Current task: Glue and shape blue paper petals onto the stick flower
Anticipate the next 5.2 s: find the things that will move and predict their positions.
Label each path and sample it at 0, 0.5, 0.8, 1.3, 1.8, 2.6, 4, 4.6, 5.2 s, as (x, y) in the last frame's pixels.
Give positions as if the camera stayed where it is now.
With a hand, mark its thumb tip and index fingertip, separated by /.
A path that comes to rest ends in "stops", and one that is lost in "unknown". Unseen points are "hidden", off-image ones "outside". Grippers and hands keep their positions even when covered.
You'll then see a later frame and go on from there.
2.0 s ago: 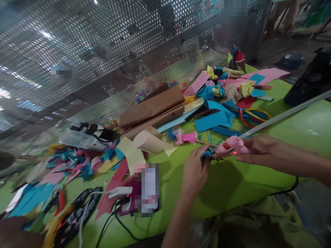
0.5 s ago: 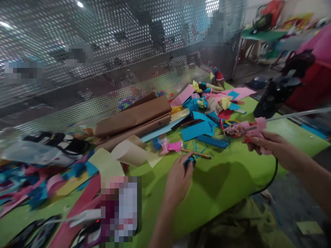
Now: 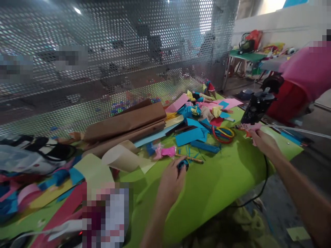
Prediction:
blue paper stick flower: (183, 165) (182, 162) (181, 162) (181, 162) (183, 160) stops

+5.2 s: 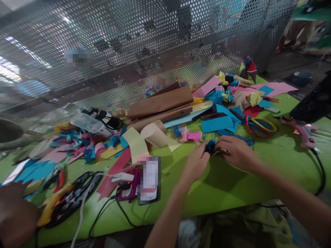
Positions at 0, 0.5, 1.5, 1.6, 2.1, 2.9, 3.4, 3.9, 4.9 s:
blue paper stick flower: (210, 147) (211, 145) (216, 141) (217, 141) (217, 141) (221, 139) (221, 138) (212, 132) (200, 123)
left hand: (207, 152)/(214, 149) (207, 150)/(213, 150) (212, 147)/(218, 150) (213, 147)/(219, 150) (212, 147)/(216, 151) (216, 145)/(221, 148) (218, 146)/(225, 144) (224, 142)/(218, 129) (208, 135)/(205, 133)
right hand: (219, 151)/(216, 152) (218, 149)/(216, 150) (219, 148)/(221, 149) (220, 147)/(221, 148) (221, 147)/(221, 148) (223, 148)/(225, 146) (224, 146)/(227, 145) (224, 142)/(225, 134) (213, 134)/(211, 132)

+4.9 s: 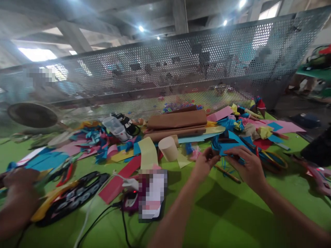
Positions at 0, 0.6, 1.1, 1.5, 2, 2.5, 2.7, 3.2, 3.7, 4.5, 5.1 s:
blue paper stick flower: (216, 145) (223, 149) (224, 150) (223, 148) (219, 148) (231, 155) (233, 156) (216, 145) (211, 144) (217, 145) (222, 148)
left hand: (223, 157)/(219, 156) (225, 159)/(220, 153) (226, 159)/(222, 155) (225, 159)/(221, 159) (223, 158)/(221, 157) (232, 168)/(227, 165) (233, 170)/(227, 167) (222, 158)/(221, 154) (220, 156)/(221, 153) (224, 159)/(222, 159) (227, 161)/(225, 161)
right hand: (228, 158)/(226, 155) (229, 159)/(227, 155) (229, 160)/(226, 157) (231, 159)/(229, 155) (229, 157)/(229, 155) (237, 151)/(234, 148) (238, 150)/(235, 147) (220, 163)/(218, 159) (220, 165)/(218, 162) (220, 164)/(221, 160) (225, 159)/(224, 152)

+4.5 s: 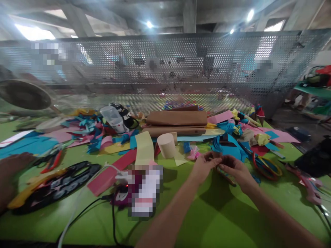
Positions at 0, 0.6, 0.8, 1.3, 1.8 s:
blue paper stick flower: (217, 146) (222, 150) (223, 150) (218, 148) (223, 156)
left hand: (224, 160)/(220, 160) (226, 162)/(224, 162) (226, 163)/(224, 164) (223, 166)/(218, 159) (223, 175)/(222, 169)
right hand: (219, 164)/(219, 161) (224, 160)/(223, 153) (224, 160)/(224, 154) (235, 155)/(231, 149) (224, 169)/(220, 163)

